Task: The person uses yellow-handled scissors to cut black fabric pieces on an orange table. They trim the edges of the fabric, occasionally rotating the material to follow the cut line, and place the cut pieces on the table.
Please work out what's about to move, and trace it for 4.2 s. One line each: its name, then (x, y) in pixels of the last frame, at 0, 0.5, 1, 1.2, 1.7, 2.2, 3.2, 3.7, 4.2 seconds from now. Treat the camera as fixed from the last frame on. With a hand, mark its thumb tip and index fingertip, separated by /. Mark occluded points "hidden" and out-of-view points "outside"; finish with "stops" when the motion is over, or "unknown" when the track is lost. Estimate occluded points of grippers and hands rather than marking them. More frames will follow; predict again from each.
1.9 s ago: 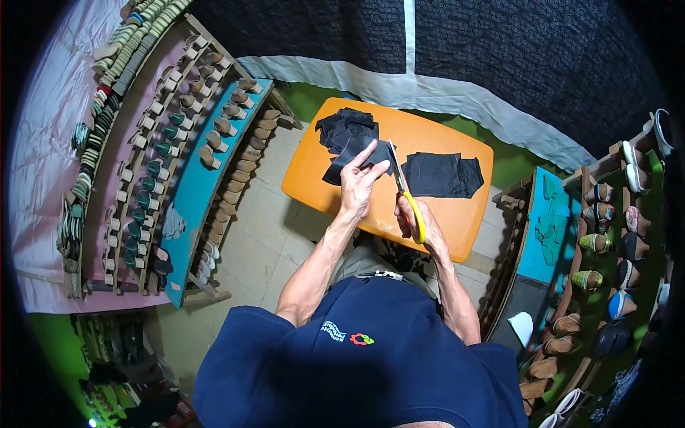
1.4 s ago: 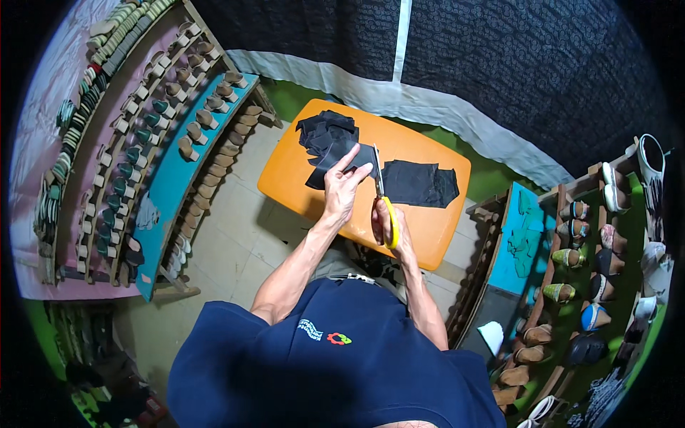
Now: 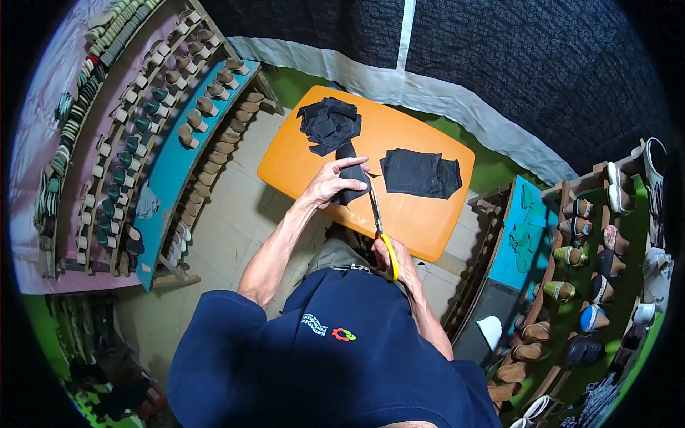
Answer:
yellow-handled scissors: (380, 231) (379, 230) (379, 227) (379, 228) (380, 228) (384, 225) (422, 202) (396, 209) (384, 221)
small black fabric piece: (351, 173) (353, 172) (355, 175) (355, 176) (355, 179) (363, 181) (376, 228) (361, 173) (363, 170)
left hand: (363, 187)/(366, 161) (366, 190)/(370, 159) (366, 194)/(372, 163) (366, 189)/(370, 161) (366, 190)/(369, 168) (372, 197)/(377, 171) (372, 245)/(386, 232) (370, 186)/(370, 165) (372, 182)/(373, 159)
right hand: (374, 241)/(379, 252) (371, 241)/(378, 253) (369, 239)/(378, 250) (368, 240)/(378, 253) (371, 239)/(376, 251) (376, 234)/(380, 248) (392, 214)/(404, 212) (383, 220)/(385, 228) (374, 230)/(378, 241)

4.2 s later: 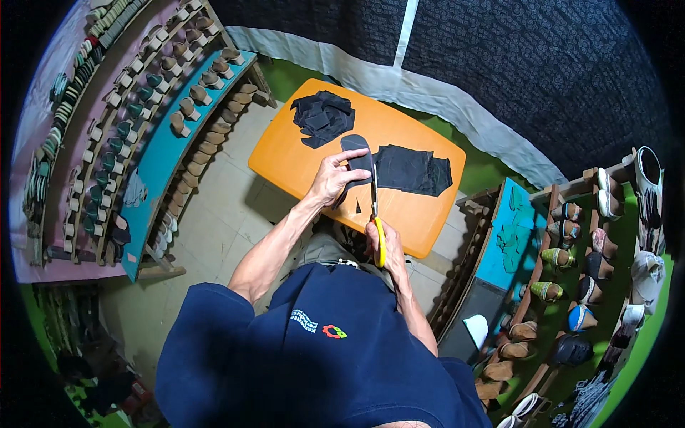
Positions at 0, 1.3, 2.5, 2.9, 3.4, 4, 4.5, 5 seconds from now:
small black fabric piece: (356, 163) (357, 171) (353, 186) (357, 188) (359, 187) (362, 191) (359, 191) (353, 193)
left hand: (366, 175)/(367, 152) (369, 183)/(367, 156) (351, 192)/(358, 186) (354, 193)/(362, 187) (359, 191)/(365, 180) (363, 196)/(370, 180) (362, 192)/(370, 175) (353, 197)/(363, 178)
right hand: (366, 223)/(368, 234) (364, 219)/(369, 230) (370, 230)/(367, 242) (374, 228)/(370, 243) (374, 227)/(371, 244) (377, 222)/(369, 239) (379, 222)/(379, 244) (374, 227)/(380, 245)

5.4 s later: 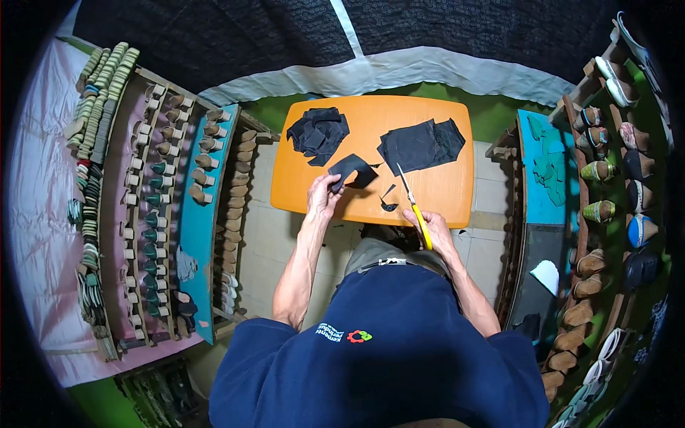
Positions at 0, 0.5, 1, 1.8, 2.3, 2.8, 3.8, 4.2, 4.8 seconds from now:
yellow-handled scissors: (413, 203) (399, 212) (396, 211) (393, 207) (395, 215) stops
small black fabric piece: (351, 171) (360, 163) (361, 166) (365, 166) (364, 181) (372, 184) stops
left hand: (339, 177)/(333, 171) (368, 177)/(364, 156) (373, 181)/(369, 156) (374, 187)/(369, 158) (361, 186)/(366, 162) (370, 190)/(374, 166) (366, 187)/(375, 166) stops
right hand: (406, 212)/(417, 229) (393, 225)/(402, 235) (388, 227)/(403, 234) (385, 224)/(400, 232) (390, 232)/(410, 241) (392, 227)/(406, 240) (399, 221)/(407, 238) stops

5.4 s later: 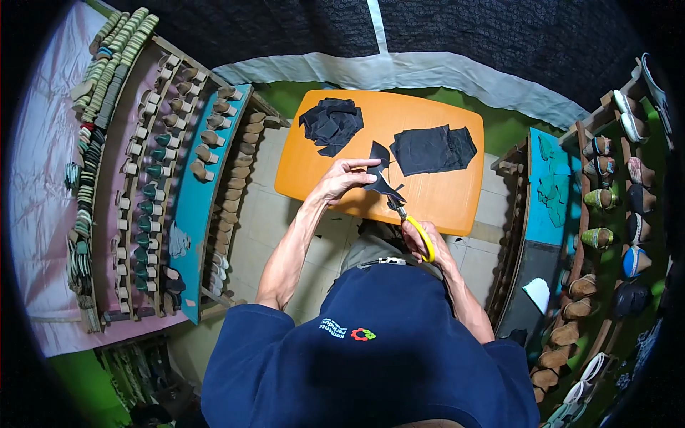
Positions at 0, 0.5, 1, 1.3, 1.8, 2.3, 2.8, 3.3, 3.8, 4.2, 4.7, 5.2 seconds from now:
left hand: (373, 179)/(378, 164) (375, 184)/(380, 164) (373, 181)/(376, 162) (378, 185)/(383, 165) (382, 178)/(384, 160) (385, 185)/(388, 163) (382, 181)/(385, 164) (385, 183)/(389, 165) (383, 179)/(385, 162) (387, 184)/(389, 162) stops
right hand: (403, 223)/(412, 242) (400, 223)/(410, 241) (403, 223)/(412, 242) (406, 221)/(411, 242) (411, 220)/(414, 238) (411, 218)/(414, 236) (413, 216)/(413, 237) stops

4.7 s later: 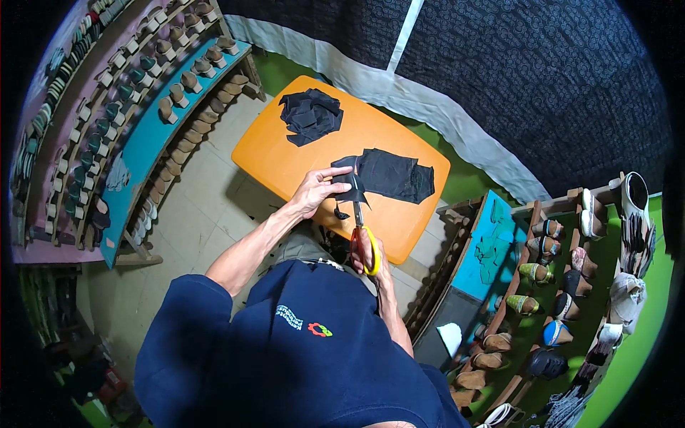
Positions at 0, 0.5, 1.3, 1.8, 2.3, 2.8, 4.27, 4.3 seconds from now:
yellow-handled scissors: (360, 224) (358, 222) (356, 223) (357, 222) (357, 222) (360, 221) (346, 223) (345, 223)
small black fabric piece: (348, 182) (349, 185) (347, 190) (347, 196) (349, 199) (351, 202) (336, 187) (334, 184)
left hand: (347, 188)/(351, 171) (350, 192)/(353, 172) (347, 192)/(349, 174) (349, 200)/(352, 180) (350, 202)/(352, 178) (353, 209)/(353, 182) (338, 194)/(335, 170) (336, 189)/(330, 164)
right hand: (362, 228)/(355, 248) (362, 226)/(351, 246) (354, 230)/(351, 248) (350, 228)/(351, 247) (348, 229)/(348, 245) (347, 227)/(352, 245) (337, 229)/(343, 249) (335, 232)/(343, 252)

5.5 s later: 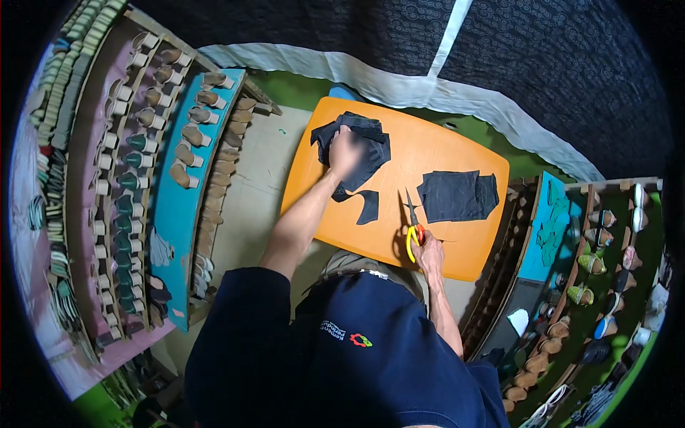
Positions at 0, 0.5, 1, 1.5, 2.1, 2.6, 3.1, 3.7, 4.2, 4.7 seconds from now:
yellow-handled scissors: (414, 224) (414, 239) (417, 239) (420, 235) (401, 256) (399, 267) (452, 263) (449, 265) (448, 264) (442, 263)
small black fabric piece: (335, 139) (320, 190) (307, 134) (354, 154) hidden hidden hidden hidden hidden hidden
curved black fabric offcut: (368, 205) (368, 205) (368, 205) (368, 207) (351, 182) stops
wide black fabric piece with traced lines: (451, 196) (451, 196) (451, 196) (451, 196) (451, 196) (451, 196) (449, 199) (402, 222) (407, 230) (412, 236)
left hand: (356, 143)/(348, 136) (333, 178)/(338, 184) (324, 141)/(324, 123) (359, 194)/(359, 185) (350, 143)/(348, 129) (419, 192)/(414, 176) (415, 196)/(413, 187) (399, 238)/(386, 232) (417, 242)/(402, 235) (427, 243)/(413, 235)
right hand: (412, 239)/(421, 237) (410, 253)/(418, 253) (412, 255)/(421, 253) (422, 249)/(430, 238) (406, 267)/(416, 256) (397, 279)/(410, 270) (440, 272)/(448, 273) (449, 273)/(444, 283) (449, 270)/(442, 284) (440, 268)/(438, 282)

